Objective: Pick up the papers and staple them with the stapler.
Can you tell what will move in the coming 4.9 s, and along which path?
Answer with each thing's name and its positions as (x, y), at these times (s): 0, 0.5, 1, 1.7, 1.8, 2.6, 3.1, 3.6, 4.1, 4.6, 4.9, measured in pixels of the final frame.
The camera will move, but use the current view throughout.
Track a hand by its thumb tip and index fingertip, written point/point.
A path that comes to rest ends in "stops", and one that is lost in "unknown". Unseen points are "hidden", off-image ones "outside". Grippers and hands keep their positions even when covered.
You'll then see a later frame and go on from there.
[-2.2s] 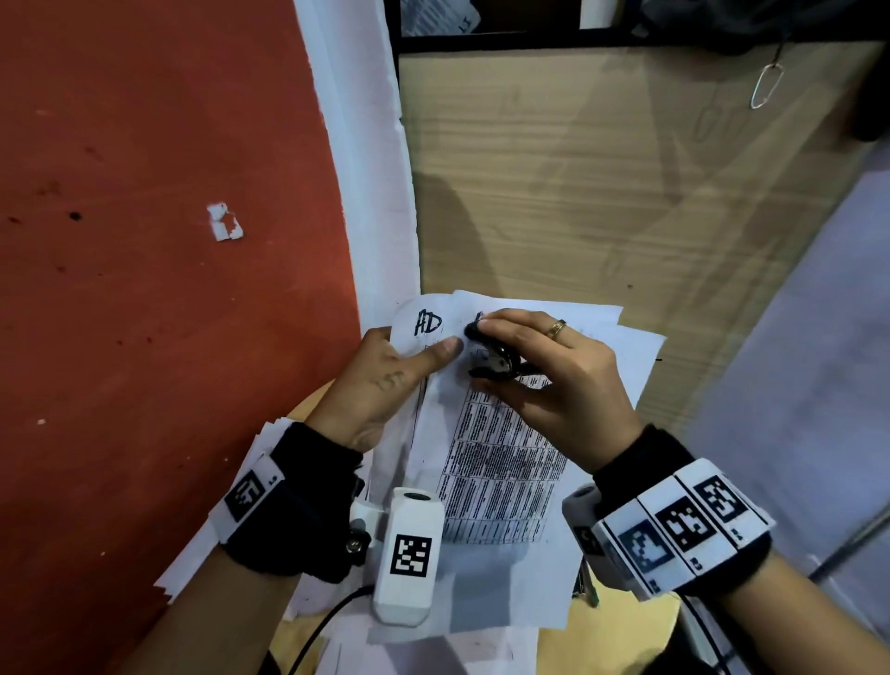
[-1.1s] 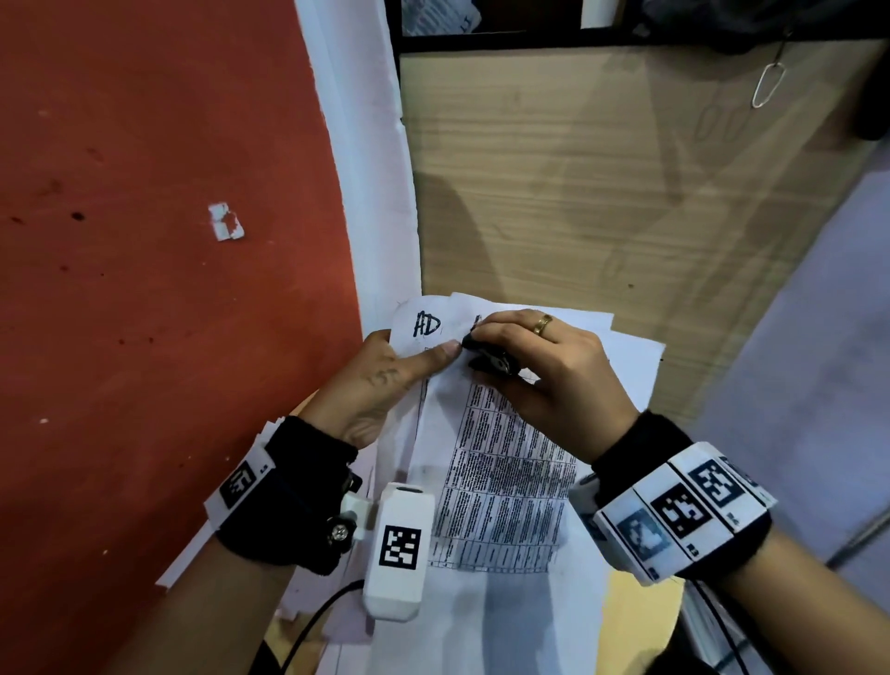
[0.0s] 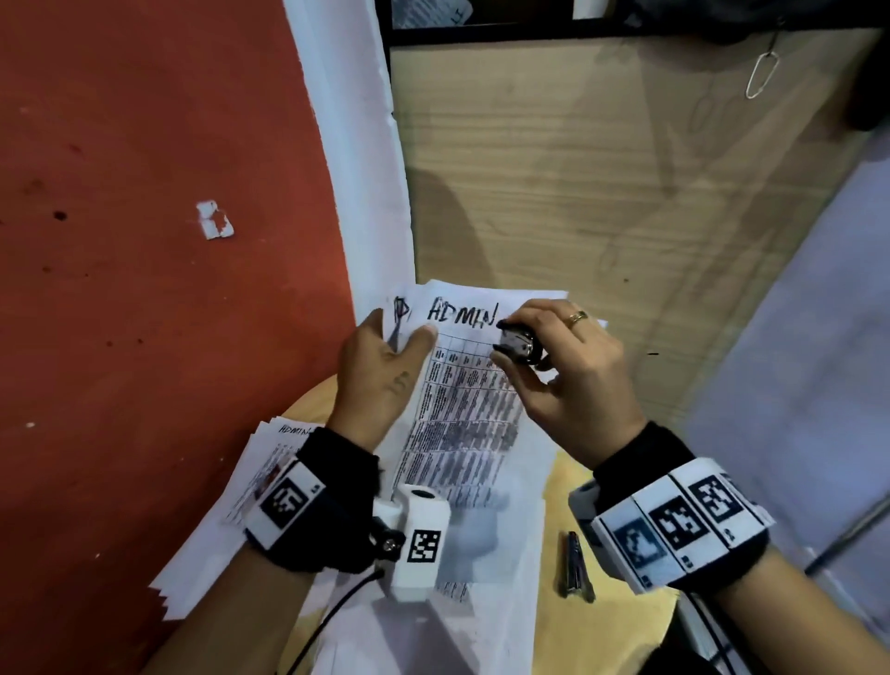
small black staple remover: (521, 344) (530, 346) (529, 347) (556, 335) (558, 336) (563, 341) (500, 339) (495, 339) (499, 343) (501, 337) (515, 332)
set of ADMIN papers: (459, 429) (456, 406) (460, 406) (498, 441) (498, 449) (497, 451) (499, 461) (495, 469) (483, 466) (474, 474) (477, 472)
left hand: (433, 320)/(415, 353) (439, 325)/(425, 314) (463, 341)/(452, 308) (469, 340)/(449, 336) (470, 341)/(437, 335) (480, 331)/(450, 334) (490, 325)/(472, 328) (483, 320)/(465, 331) (476, 341)/(470, 339) (473, 328)/(480, 326) (478, 329)/(475, 330)
right hand: (497, 349)/(507, 325) (504, 384)/(507, 337) (500, 394)/(502, 354) (518, 377)/(530, 329) (521, 377)/(533, 327) (519, 385)/(534, 340) (481, 356)/(484, 304) (473, 345)/(476, 305) (480, 347)/(481, 313) (472, 344)/(485, 310) (478, 348)/(490, 299)

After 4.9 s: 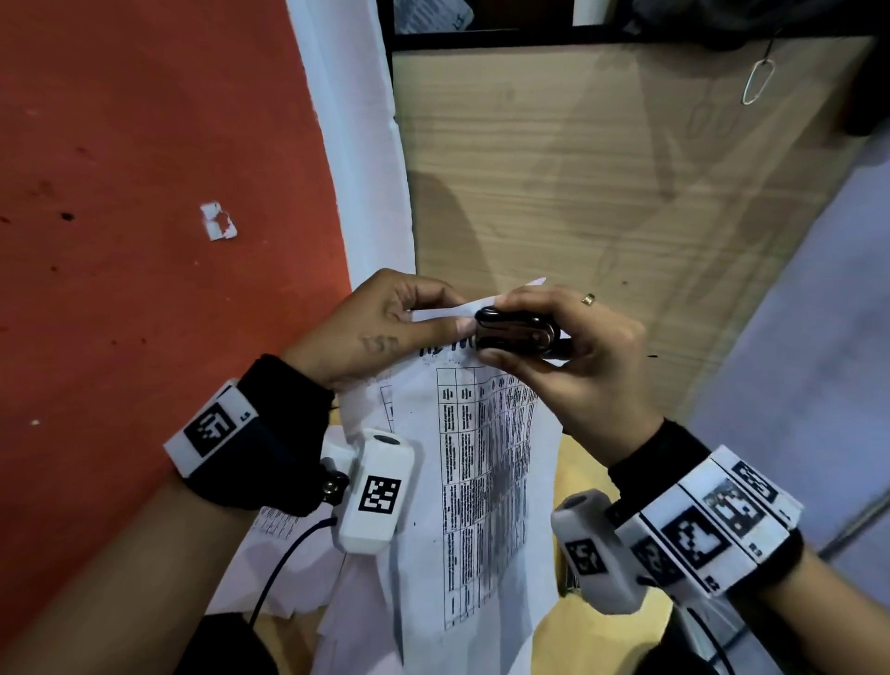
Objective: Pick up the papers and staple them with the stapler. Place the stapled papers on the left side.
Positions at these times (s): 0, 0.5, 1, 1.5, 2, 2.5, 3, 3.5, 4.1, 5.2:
small black staple remover: (517, 331) (526, 326) (544, 430) (470, 419) (411, 407) (482, 545) (489, 565) (490, 569) (492, 551) (551, 391)
set of ADMIN papers: (480, 466) (492, 440) (427, 432) (363, 416) (311, 402) (279, 494) (298, 498) (280, 513) stops
set of ADMIN papers: (359, 629) (359, 629) (359, 629) (359, 629) (359, 629) (359, 629) (359, 629) (359, 629) (444, 447) (468, 389)
left hand: (481, 329)/(477, 329) (471, 325)/(466, 332) (436, 348)/(427, 352) (373, 310)/(352, 320) (298, 413)/(283, 393) (250, 480)/(206, 460) (301, 521)/(292, 480) (419, 483)/(391, 476) (416, 527)/(397, 529) (425, 435)/(426, 415)
right hand: (481, 346)/(493, 299) (490, 338)/(507, 297) (520, 450)/(528, 422) (465, 444)/(450, 414) (397, 409)/(400, 404) (467, 535)/(473, 542) (472, 562)/(477, 565) (476, 564)/(477, 565) (473, 546)/(481, 553) (551, 394)/(540, 383)

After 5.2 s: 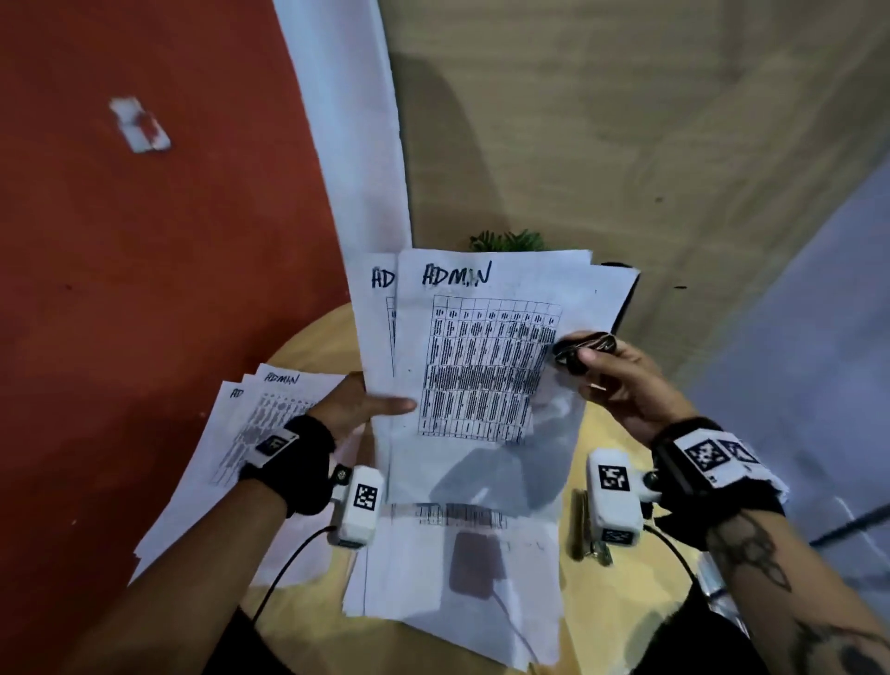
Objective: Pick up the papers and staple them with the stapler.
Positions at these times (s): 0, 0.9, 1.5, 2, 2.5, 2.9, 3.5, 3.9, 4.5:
small black staple remover: (583, 351) (677, 395) (706, 407) (588, 309) (520, 293) (504, 289) (502, 280) (507, 276) (558, 229)
set of ADMIN papers: (480, 376) (507, 340) (517, 364) (489, 386) (509, 401) (498, 404) (475, 415) (477, 414) (500, 407)
left hand: (420, 408)/(422, 375) (483, 285)/(450, 258) (443, 296)/(435, 255) (474, 282)/(464, 200) (492, 289)/(487, 203) (480, 273)/(476, 224) (469, 266)/(465, 224) (470, 284)/(473, 204) (474, 253)/(484, 179)
right hand: (587, 359)/(566, 338) (685, 449)/(636, 359) (670, 456)/(693, 391) (513, 352)/(562, 240) (481, 321)/(503, 234) (475, 303)/(489, 235) (479, 294)/(473, 234) (479, 281)/(485, 223) (484, 274)/(531, 167)

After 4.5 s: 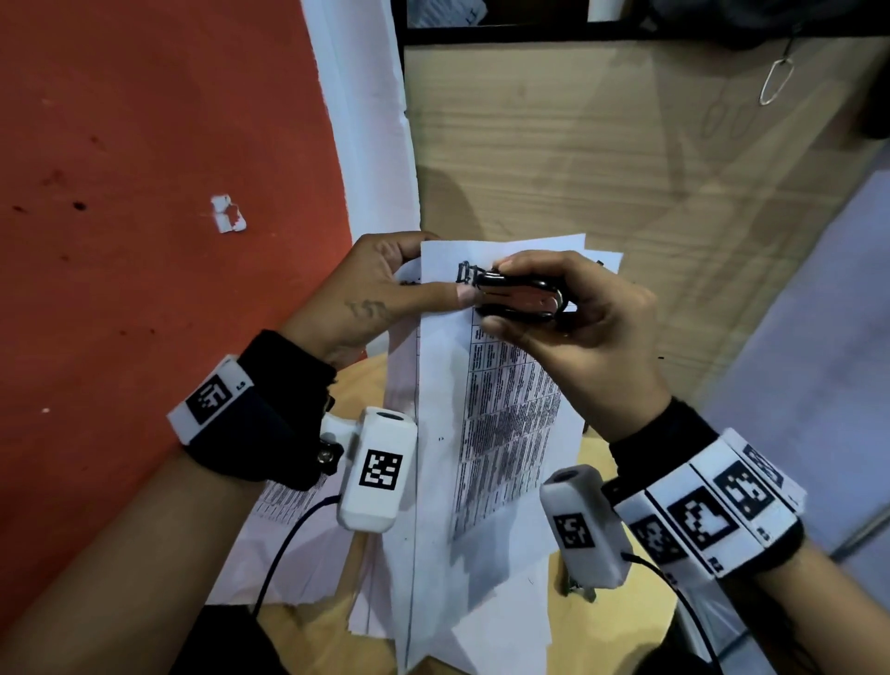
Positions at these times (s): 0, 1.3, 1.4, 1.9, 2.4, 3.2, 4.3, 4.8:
small black staple remover: (519, 295) (533, 334) (529, 336) (537, 330) (503, 303) (494, 318) (530, 297) (559, 394)
set of ADMIN papers: (494, 425) (461, 402) (470, 400) (484, 400) (479, 408) (483, 434) (497, 440) (445, 392)
left hand: (477, 306)/(484, 269) (445, 327)/(448, 300) (462, 330)/(456, 303) (479, 302)/(463, 309) (485, 289)/(471, 301) (490, 298)/(468, 307) (491, 293)/(478, 304) (440, 284)/(433, 288)
right hand: (482, 316)/(505, 265) (505, 371)/(505, 324) (500, 373)/(502, 325) (497, 370)/(511, 322) (482, 329)/(491, 273) (481, 321)/(484, 289) (496, 308)/(517, 271) (525, 409)/(534, 381)

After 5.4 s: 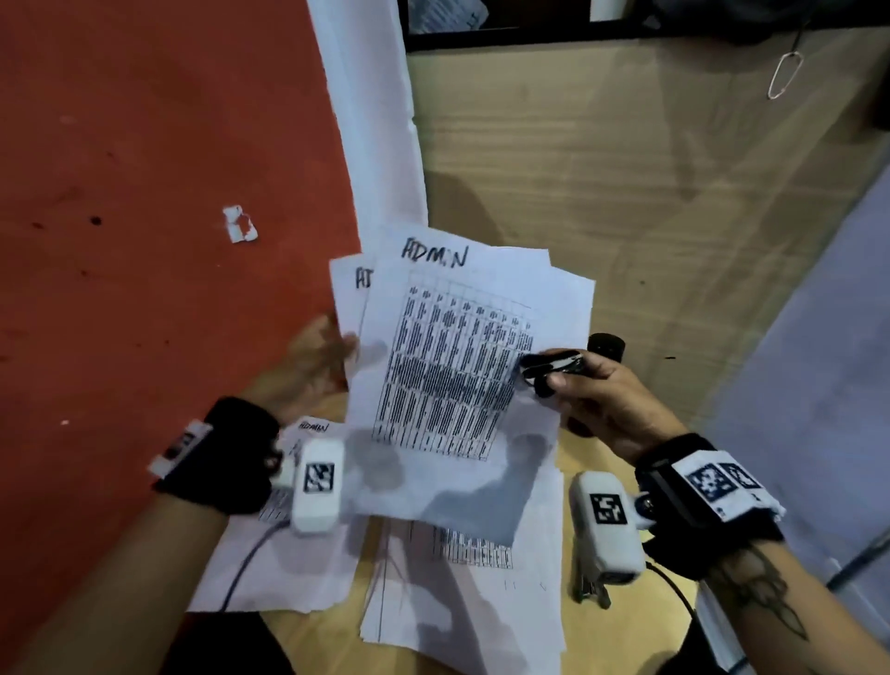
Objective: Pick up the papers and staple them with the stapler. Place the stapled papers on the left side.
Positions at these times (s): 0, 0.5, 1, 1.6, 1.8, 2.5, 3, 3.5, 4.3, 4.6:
small black staple remover: (549, 370) (551, 445) (514, 557) (519, 565) (517, 566) (518, 565) (517, 565) (547, 460) (594, 377) (604, 371)
set of ADMIN papers: (452, 376) (314, 402) (302, 500) (311, 510) stops
set of ADMIN papers: (470, 585) (470, 585) (470, 585) (470, 585) (470, 585) (470, 585) (476, 486) (479, 444) (492, 397) (493, 396)
left hand: (372, 346)/(367, 322) (273, 380)/(271, 391) (283, 461)/(260, 464) (404, 473)/(385, 466) (411, 480)/(391, 470) (414, 490)/(391, 470) (438, 491)/(412, 494) (440, 462)/(439, 445) (431, 328)/(419, 312) (452, 322)/(447, 298)
right hand: (561, 393)/(535, 360) (539, 441)/(538, 438) (502, 556)/(506, 559) (502, 553)/(502, 564) (501, 552)/(501, 561) (502, 552)/(505, 560) (502, 551)/(504, 558) (533, 462)/(541, 451) (612, 395)/(584, 363) (628, 394)/(595, 355)

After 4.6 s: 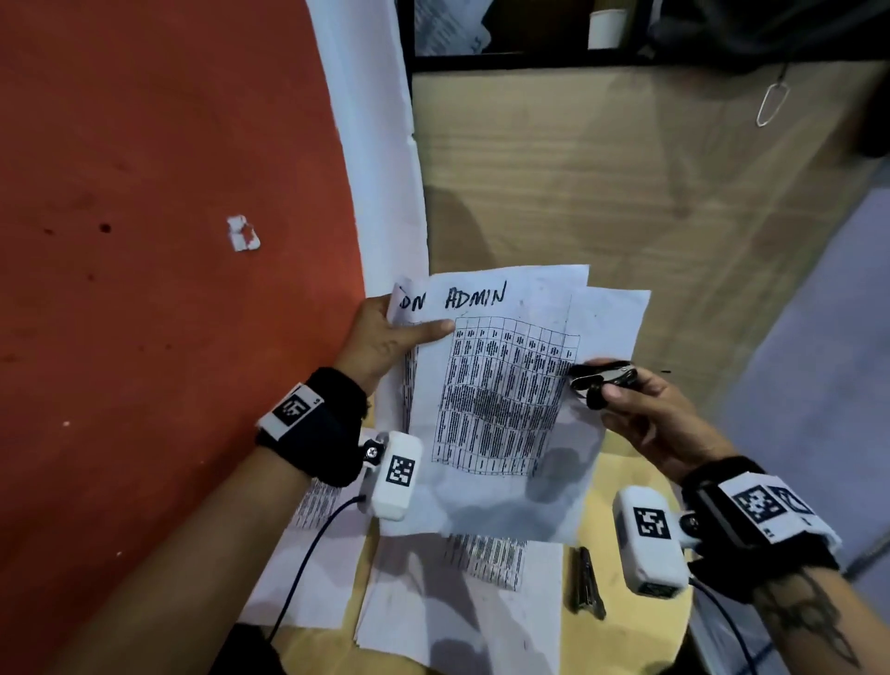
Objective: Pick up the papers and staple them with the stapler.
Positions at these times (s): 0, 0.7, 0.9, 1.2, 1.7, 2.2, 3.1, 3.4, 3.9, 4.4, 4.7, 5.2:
small black staple remover: (601, 381) (534, 315) (497, 314) (497, 313) (498, 311) (499, 315) (524, 322) (512, 314) (478, 342) (488, 343) (506, 315) (518, 327)
set of ADMIN papers: (498, 401) (489, 415) (492, 429) (498, 432) (495, 433) (493, 433) (504, 407) (497, 393) (517, 448) (543, 458) (515, 441) (475, 401)
left hand: (455, 331)/(450, 308) (450, 309)/(449, 286) (465, 316)/(464, 284) (472, 308)/(475, 286) (483, 310)/(481, 288) (478, 313)/(482, 289) (472, 305)/(471, 280) (489, 295)/(480, 280) (472, 314)/(462, 308) (474, 324)/(467, 324) (464, 320)/(458, 315) (455, 304)/(425, 317)
right hand: (624, 403)/(592, 366) (504, 338)/(525, 284) (473, 342)/(486, 286) (475, 341)/(482, 285) (480, 328)/(486, 285) (480, 329)/(483, 289) (487, 300)/(495, 326) (481, 305)/(484, 313) (463, 334)/(472, 333) (473, 340)/(473, 338) (471, 321)/(476, 336) (509, 329)/(502, 321)

